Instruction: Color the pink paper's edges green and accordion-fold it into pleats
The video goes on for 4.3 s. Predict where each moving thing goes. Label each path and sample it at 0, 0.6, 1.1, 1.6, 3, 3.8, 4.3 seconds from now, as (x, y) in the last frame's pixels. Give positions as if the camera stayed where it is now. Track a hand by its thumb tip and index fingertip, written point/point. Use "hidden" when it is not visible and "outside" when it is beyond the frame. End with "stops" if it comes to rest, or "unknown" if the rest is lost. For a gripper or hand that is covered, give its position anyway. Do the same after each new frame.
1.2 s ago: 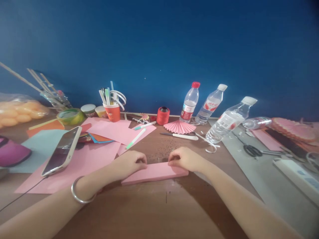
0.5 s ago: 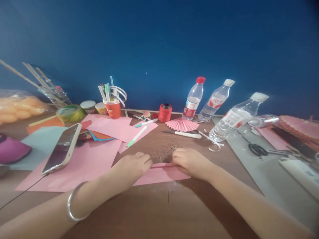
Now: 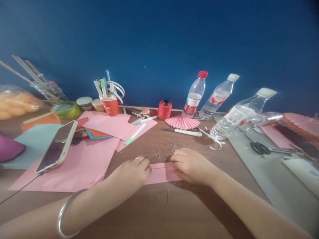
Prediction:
pink paper strip: (159, 173) (155, 174) (161, 172) (158, 173) (162, 161) (162, 159) (162, 157)
left hand: (135, 172)/(144, 175) (123, 181)/(130, 179) (141, 167)/(140, 171) (146, 164)/(144, 170) (148, 168)/(151, 172) (141, 166)/(149, 170) (149, 162)/(154, 164)
right hand: (174, 168)/(177, 169) (168, 166)/(174, 170) (181, 162)/(186, 163) (165, 165)/(171, 161) (173, 164)/(174, 168) (174, 158)/(177, 162) (175, 158)/(176, 162)

